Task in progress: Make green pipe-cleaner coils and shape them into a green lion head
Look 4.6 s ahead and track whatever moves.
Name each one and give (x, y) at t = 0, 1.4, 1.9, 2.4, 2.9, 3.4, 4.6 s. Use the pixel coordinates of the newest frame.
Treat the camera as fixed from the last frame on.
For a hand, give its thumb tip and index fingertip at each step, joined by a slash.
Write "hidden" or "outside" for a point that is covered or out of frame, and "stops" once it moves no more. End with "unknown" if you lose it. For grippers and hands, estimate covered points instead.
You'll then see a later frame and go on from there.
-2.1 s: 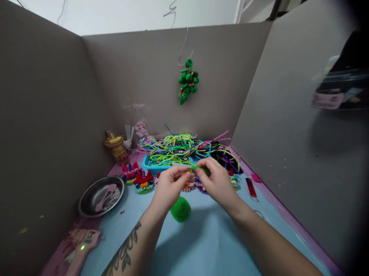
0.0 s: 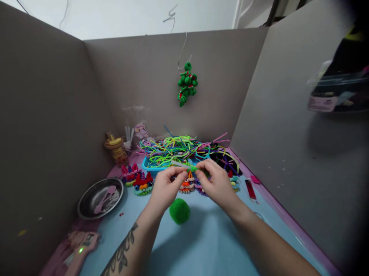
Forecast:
right hand: (198, 171)/(197, 173) (192, 176)/(190, 168) (198, 170)/(197, 175) (198, 171)/(198, 173) (199, 175)/(198, 179) (191, 176)/(189, 172) (199, 171)/(197, 173)

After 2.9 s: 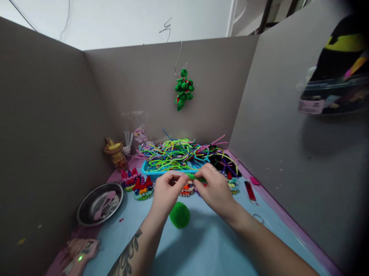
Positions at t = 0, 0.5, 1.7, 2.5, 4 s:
right hand: (197, 177)/(196, 181) (190, 179)/(188, 174) (197, 174)/(195, 175) (189, 181)/(189, 170) (193, 174)/(191, 176)

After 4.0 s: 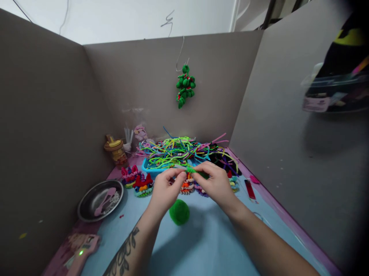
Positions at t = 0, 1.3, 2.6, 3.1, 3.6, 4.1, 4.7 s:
green pipe cleaner: (191, 170) (190, 167) (188, 173) (189, 174) (189, 170) (188, 172) (183, 172)
left hand: (186, 173)/(188, 174) (185, 174)/(186, 167) (184, 169)/(183, 180) (183, 172)/(186, 172) (187, 177)/(186, 173) (185, 172)/(186, 181) (170, 164)/(166, 177)
right hand: (194, 172)/(192, 174) (194, 171)/(194, 178) (193, 175)/(193, 179) (190, 176)/(187, 176) (194, 170)/(192, 179) (192, 173)/(189, 176) (187, 180)/(187, 164)

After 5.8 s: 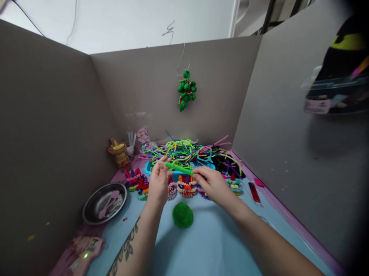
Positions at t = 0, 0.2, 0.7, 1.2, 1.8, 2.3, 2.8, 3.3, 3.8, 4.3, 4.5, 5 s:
green pipe cleaner: (179, 169) (178, 175) (153, 174) (130, 170) (162, 200) (203, 238) (191, 226) (197, 216) (198, 223) (195, 222) stops
thin pale winding rod: (179, 169) (182, 179) (173, 187) (165, 187) (234, 206) stops
left hand: (167, 163)/(169, 166) (168, 164)/(173, 166) (144, 169)/(157, 169) (119, 170)/(133, 166) unknown
right hand: (194, 175)/(191, 177) (187, 181)/(182, 182) (176, 197)/(179, 199) (180, 198)/(183, 202) (265, 227)/(259, 228) (239, 250)/(230, 233) (200, 225)/(201, 219) (201, 219)/(201, 213) (198, 227)/(192, 223) (198, 223)/(195, 223) stops

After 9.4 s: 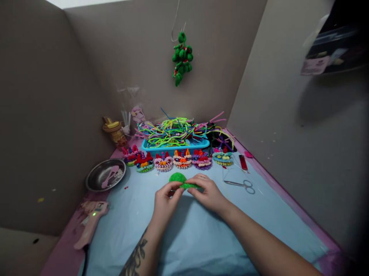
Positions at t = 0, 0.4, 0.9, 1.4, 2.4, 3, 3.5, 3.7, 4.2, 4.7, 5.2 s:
right hand: (188, 188)/(185, 185) (187, 188)/(185, 189) (188, 189)/(185, 189) (187, 190)/(185, 191) (191, 185)/(188, 175) (188, 187)/(185, 182) (187, 188)/(185, 188) (188, 188)/(185, 188) (191, 183)/(189, 180) (188, 187)/(188, 187) (186, 189)/(187, 192)

